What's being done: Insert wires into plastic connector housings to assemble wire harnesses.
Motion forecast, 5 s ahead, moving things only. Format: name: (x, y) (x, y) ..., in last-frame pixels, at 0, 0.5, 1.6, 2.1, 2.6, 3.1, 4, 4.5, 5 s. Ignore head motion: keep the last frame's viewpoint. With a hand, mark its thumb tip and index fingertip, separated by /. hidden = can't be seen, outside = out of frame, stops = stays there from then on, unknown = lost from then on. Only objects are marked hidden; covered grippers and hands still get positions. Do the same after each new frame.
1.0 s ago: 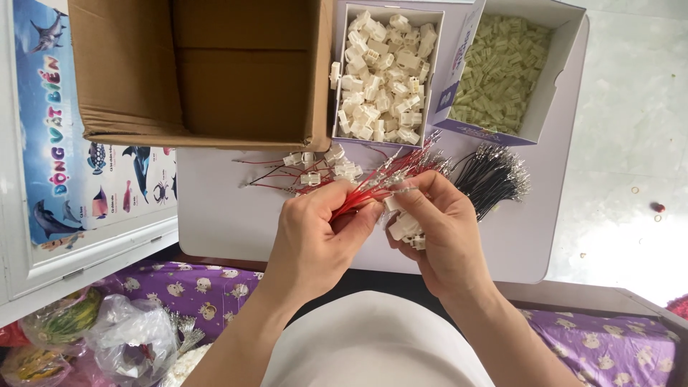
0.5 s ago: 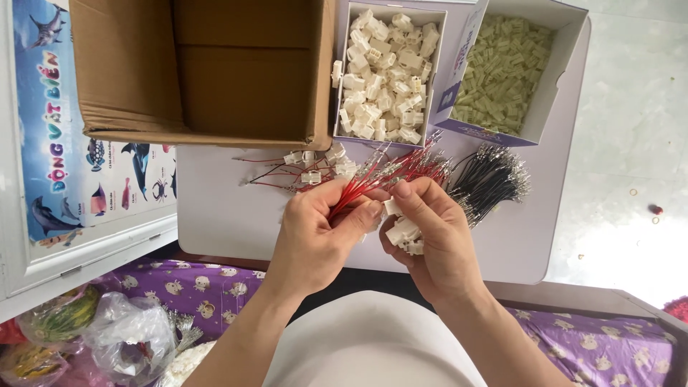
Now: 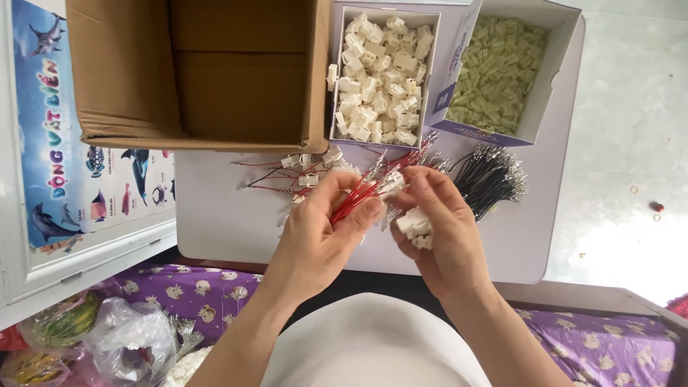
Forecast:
handful of white connector housings: (415, 227) (428, 227) (438, 212) (426, 214) (424, 220) (420, 221) (443, 221) (436, 224) (433, 216)
left hand: (376, 201)/(367, 204) (368, 208)/(362, 212) (372, 214)/(364, 226) (376, 213)/(367, 222) (374, 219)/(360, 231) (381, 215)/(372, 221) (374, 209)/(368, 216) stops
right hand: (427, 177)/(413, 181) (424, 190)/(405, 185) (421, 214)/(409, 192) (408, 218)/(397, 201) (410, 225)/(396, 204) (400, 232)/(392, 214) (435, 203)/(418, 183) (426, 199)/(416, 188) (423, 204)/(418, 188)

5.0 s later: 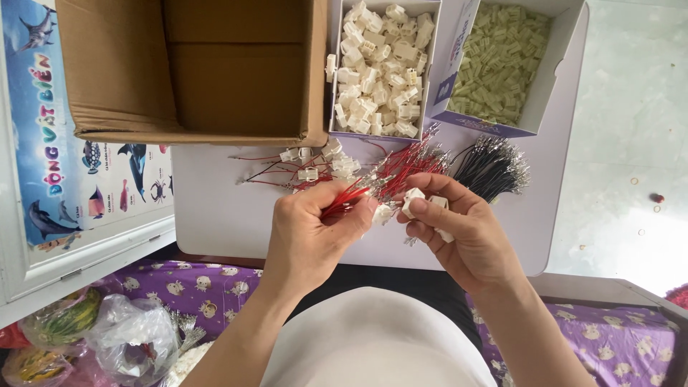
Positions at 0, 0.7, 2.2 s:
handful of white connector housings: (433, 213) (433, 221) (424, 225)
left hand: (372, 203)/(365, 212) (368, 201)/(362, 209) (372, 196)/(372, 195)
right hand: (423, 200)/(418, 185) (423, 206)/(411, 189) (419, 187)/(401, 197)

